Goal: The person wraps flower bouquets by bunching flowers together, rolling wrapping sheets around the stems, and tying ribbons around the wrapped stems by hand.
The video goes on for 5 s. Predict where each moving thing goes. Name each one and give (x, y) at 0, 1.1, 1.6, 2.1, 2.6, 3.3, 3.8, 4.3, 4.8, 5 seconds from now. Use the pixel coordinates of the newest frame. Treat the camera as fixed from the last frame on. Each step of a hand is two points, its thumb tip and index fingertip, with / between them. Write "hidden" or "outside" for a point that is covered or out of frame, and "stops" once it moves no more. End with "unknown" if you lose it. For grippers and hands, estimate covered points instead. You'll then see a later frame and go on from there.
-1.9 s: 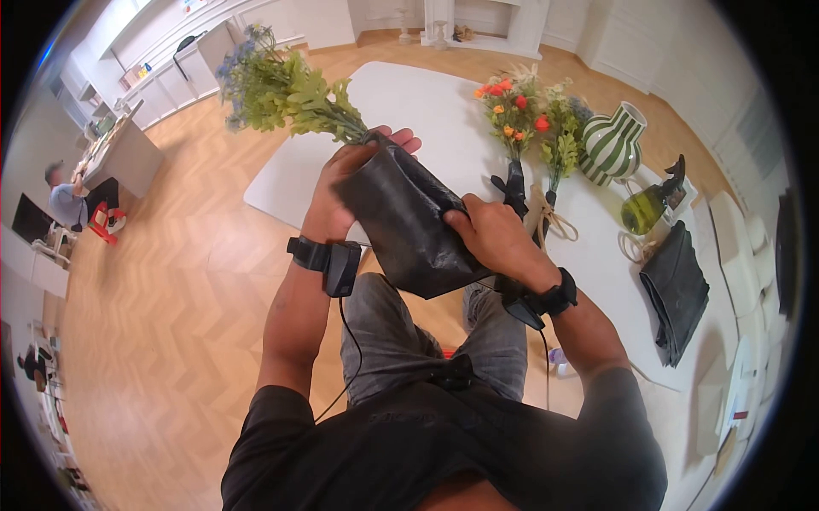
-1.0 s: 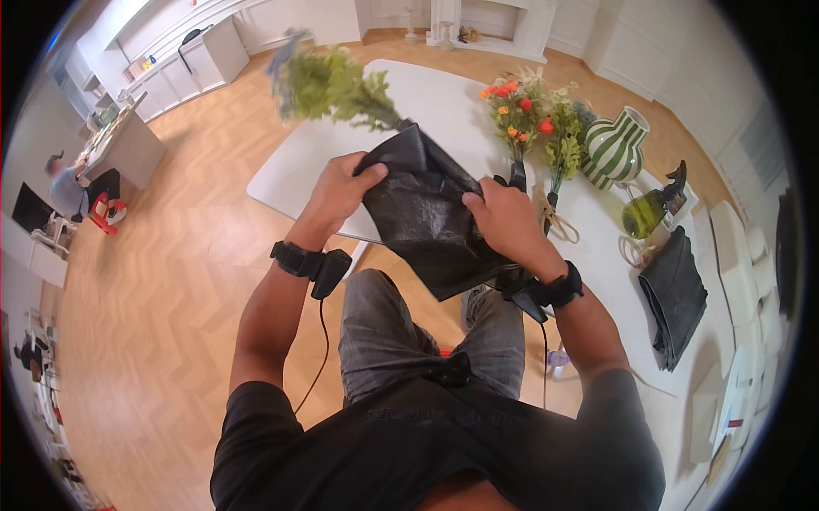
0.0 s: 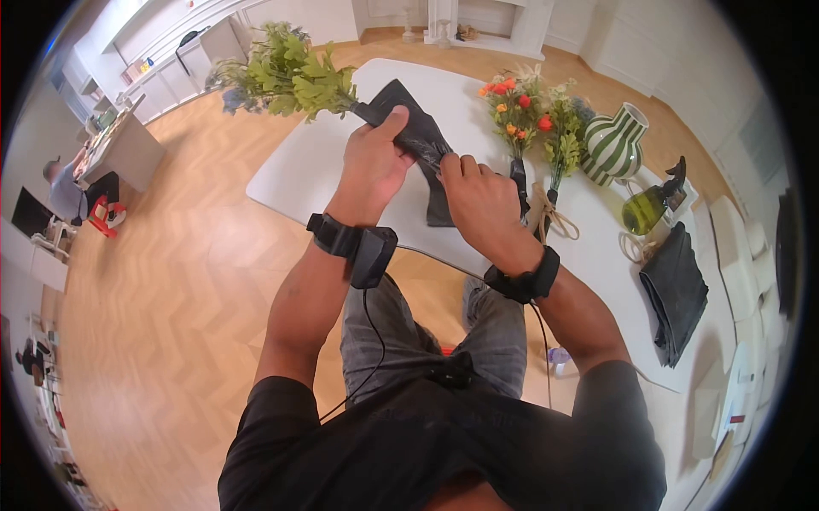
blue and white flower bunch with green leaves: (284, 77) (275, 99) (268, 80) (281, 83) (284, 74) (276, 89) (266, 109) (258, 115) (273, 69) (278, 58)
black wrapping sheet: (420, 143) (375, 223) (389, 232) (395, 223) (438, 208) (455, 184) (438, 173) (397, 208) (431, 232) (432, 232)
left hand: (402, 108)/(412, 113) (343, 147)/(368, 136) (361, 147)/(390, 139) (368, 153)/(401, 143) (382, 144)/(399, 135) (371, 149)/(380, 132) (355, 148)/(360, 135) (335, 146)/(353, 147) (356, 153)/(367, 148) (373, 152)/(385, 153)
right hand: (446, 182)/(459, 180) (436, 312)/(414, 280) (451, 219)/(462, 216) (445, 227)/(456, 231) (457, 220)/(442, 237) (502, 199)/(450, 211) (492, 221)/(486, 204) (494, 281)/(486, 278) (499, 193)/(468, 206) (446, 255)/(429, 243)

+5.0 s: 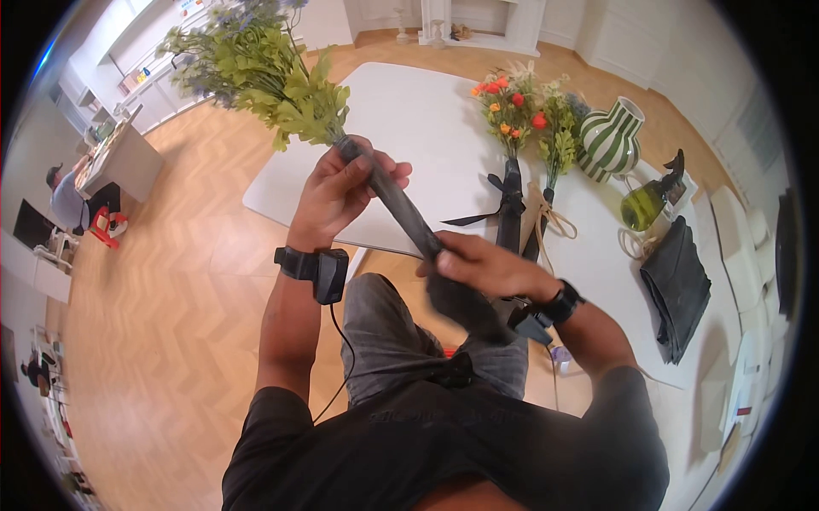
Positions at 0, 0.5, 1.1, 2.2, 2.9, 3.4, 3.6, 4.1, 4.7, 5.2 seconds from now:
blue and white flower bunch with green leaves: (262, 70) (284, 80) (290, 84) (305, 88) (309, 73) (311, 73) (306, 81) (327, 83) (324, 84) (287, 65)
black wrapping sheet: (422, 238) (428, 238) (418, 238) (402, 230) (399, 228) (404, 231) (401, 226) (407, 232) (412, 232) (390, 219)
left hand: (360, 160)/(373, 160) (363, 162)/(383, 146) (369, 155)/(381, 150) (354, 152)/(363, 150) (347, 135)/(358, 133) (375, 151)/(383, 147) (364, 150)/(372, 153) (388, 165)/(394, 161) (367, 137)/(382, 140) (328, 106)/(336, 109)
right hand: (438, 260)/(422, 248) (448, 248)/(441, 275) (430, 256)/(422, 281) (432, 271)/(432, 240) (469, 263)/(439, 247) (412, 267)/(427, 220) (416, 264)/(419, 226) (414, 255)/(405, 231) (426, 253)/(410, 251) (433, 326)/(424, 330)

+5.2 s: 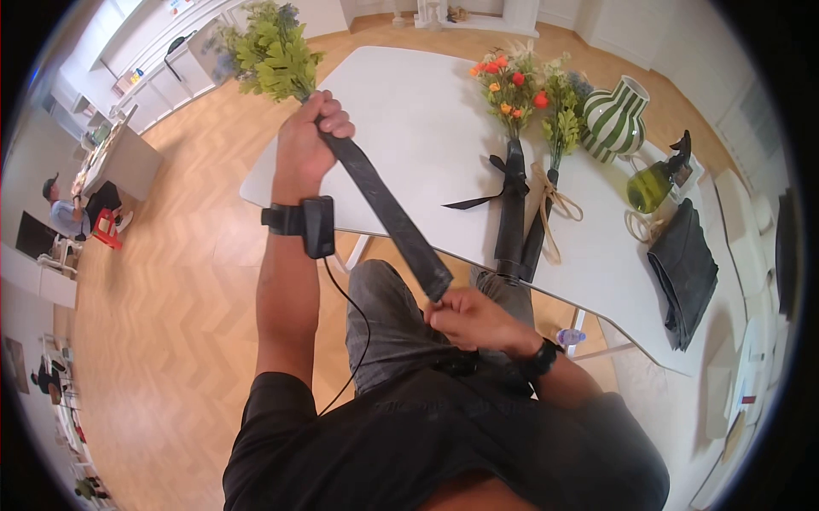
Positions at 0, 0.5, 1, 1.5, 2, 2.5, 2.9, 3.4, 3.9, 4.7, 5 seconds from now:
blue and white flower bunch with green leaves: (271, 54) (330, 50) (339, 56) (297, 48) (329, 42) (357, 79) (393, 65) (383, 54) (371, 48) (377, 91) (378, 90)
black wrapping sheet: (386, 207) (408, 227) (418, 238) (408, 230) (421, 253) (418, 236) (430, 218) (420, 228) (383, 251) (374, 263) (371, 264)
tan ribbon: (644, 226) (644, 226) (644, 226) (644, 226) (644, 226) (644, 226) (644, 226) (644, 226) (644, 226) (745, 219) hidden
tan ribbon: (639, 230) (639, 230) (639, 230) (639, 230) (639, 230) (639, 230) (639, 230) (639, 230) (639, 230) (686, 231) (679, 244)
left hand: (318, 93)/(327, 95) (374, 117)/(388, 126) (370, 115)/(387, 124) (352, 99)/(362, 116) (372, 109)/(386, 131) (383, 134)/(398, 150) (413, 187)/(429, 200) (417, 201)/(430, 202) (381, 199)/(392, 200) (370, 208)/(381, 212) (367, 208)/(378, 213)
right hand: (436, 316)/(427, 320) (408, 266)/(413, 252) (420, 262)/(422, 281) (437, 307)/(444, 316) (435, 234)/(421, 234) (414, 237)/(417, 263) (421, 231)/(426, 238) (418, 256)/(436, 240) (524, 247)/(526, 246) (772, 213)/(763, 214) unknown

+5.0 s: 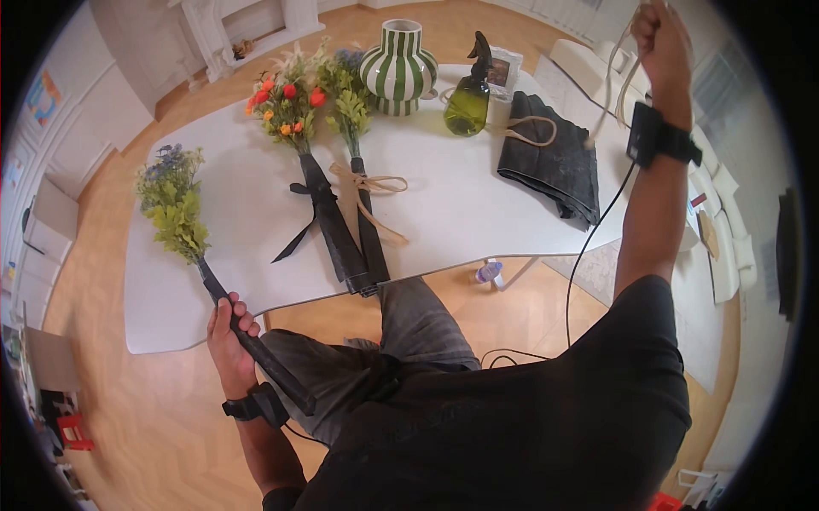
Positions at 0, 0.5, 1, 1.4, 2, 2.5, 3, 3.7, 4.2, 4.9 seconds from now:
blue and white flower bunch with green leaves: (173, 202) (170, 202) (171, 198) (171, 197) (168, 203) (144, 225) (125, 262) (181, 198) (219, 196) (213, 199)
black wrapping sheet: (252, 340) (248, 344) (248, 343) (245, 344) (245, 347) (239, 348) (231, 351) (262, 318) (286, 317) (277, 330)
tan ribbon: (621, 61) (568, 44) (514, 71) (512, 122) (569, 45) (274, 20) (254, 173) (327, 269) (317, 250) (204, 183)
left hand: (220, 300)/(232, 297) (216, 302)/(228, 300) (217, 302)/(229, 301) (217, 303)/(228, 301) (214, 303)/(225, 302) (204, 308)/(217, 304) (193, 321)/(203, 316) (235, 274)/(247, 274) (269, 272)/(277, 278) (250, 279)/(265, 276)
right hand: (658, 1)/(648, 5) outside (524, 28)/(523, 34) (533, 111)/(535, 107) outside (95, 31)/(117, 25) (258, 161)/(267, 161) (327, 234)/(328, 234) (304, 219)/(300, 228) (196, 169)/(194, 171)

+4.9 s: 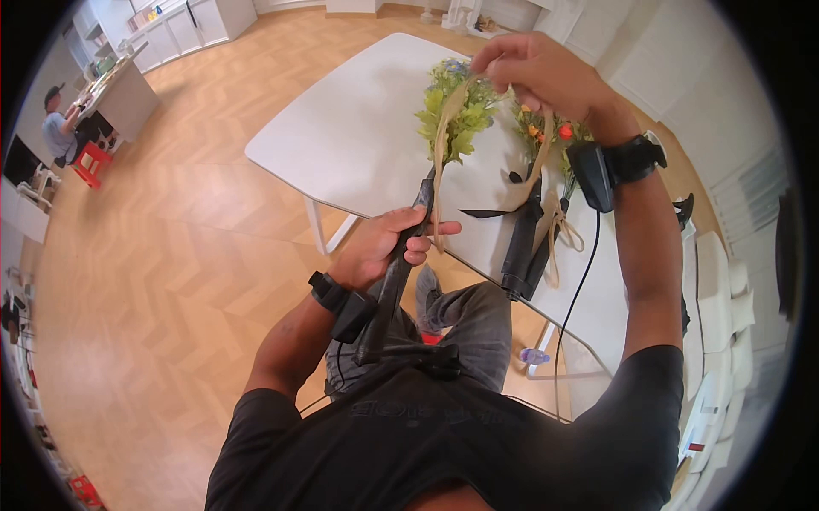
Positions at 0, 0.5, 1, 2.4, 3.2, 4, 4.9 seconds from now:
blue and white flower bunch with green leaves: (456, 112) (473, 101) (572, 91) (510, 87) (480, 104) (569, 144) (478, 76)
black wrapping sheet: (398, 271) (413, 268) (429, 286) (413, 267) (397, 262) (427, 259) (409, 282)
tan ribbon: (458, 92) (519, 91) (389, 171) (393, 171) (466, 212) (367, 193) (426, 213)
left hand: (419, 207)/(434, 218) (440, 213)/(448, 227) (461, 249)/(465, 264) (434, 231)/(449, 242) (424, 227)/(428, 241) (433, 264)/(427, 235) (428, 228)/(445, 224)
right hand: (497, 79)/(480, 76) (547, 41)/(527, 43) (370, 74)/(373, 77) (453, 190)/(420, 197) (473, 207)/(463, 202) (407, 211)/(406, 210) (437, 211)/(423, 246)

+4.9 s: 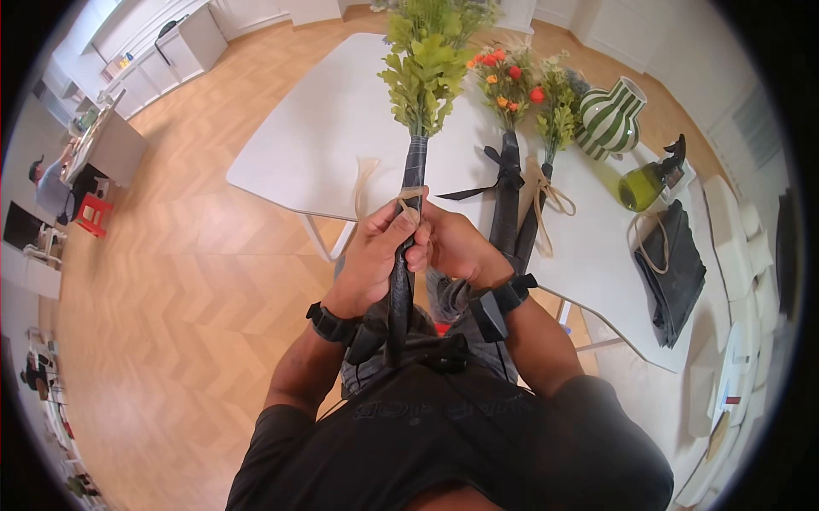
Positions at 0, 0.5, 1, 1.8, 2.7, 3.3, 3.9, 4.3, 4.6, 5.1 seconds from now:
blue and white flower bunch with green leaves: (430, 61) (486, 75) (461, 77) (415, 102) (408, 108) (411, 108) (414, 112) (416, 112) (401, 96) (374, 99)
black wrapping sheet: (403, 266) (406, 274) (398, 265) (406, 267) (429, 270) (429, 275) (425, 280) (429, 279) (433, 257) (430, 252)
tan ribbon: (409, 199) (426, 215) (416, 212) (409, 211) (418, 221) (420, 218) (416, 219) (416, 218) (408, 201) (380, 190)
left hand: (411, 212)/(428, 205) (425, 230)/(443, 223) (415, 222)/(432, 218) (412, 210)/(422, 215) (427, 219)/(435, 218) (425, 224)/(438, 224) (423, 237)/(419, 231) (428, 270)/(418, 250) (430, 242)/(421, 210) (362, 220)/(357, 216)
right hand: (422, 197)/(413, 231) (420, 222)/(394, 220) (426, 222)/(420, 228) (443, 209)/(423, 210) (442, 226)/(434, 215) (439, 229)/(441, 225) (430, 236)/(438, 231) (434, 234)/(440, 228) (428, 211)/(429, 208) (408, 195)/(410, 192)

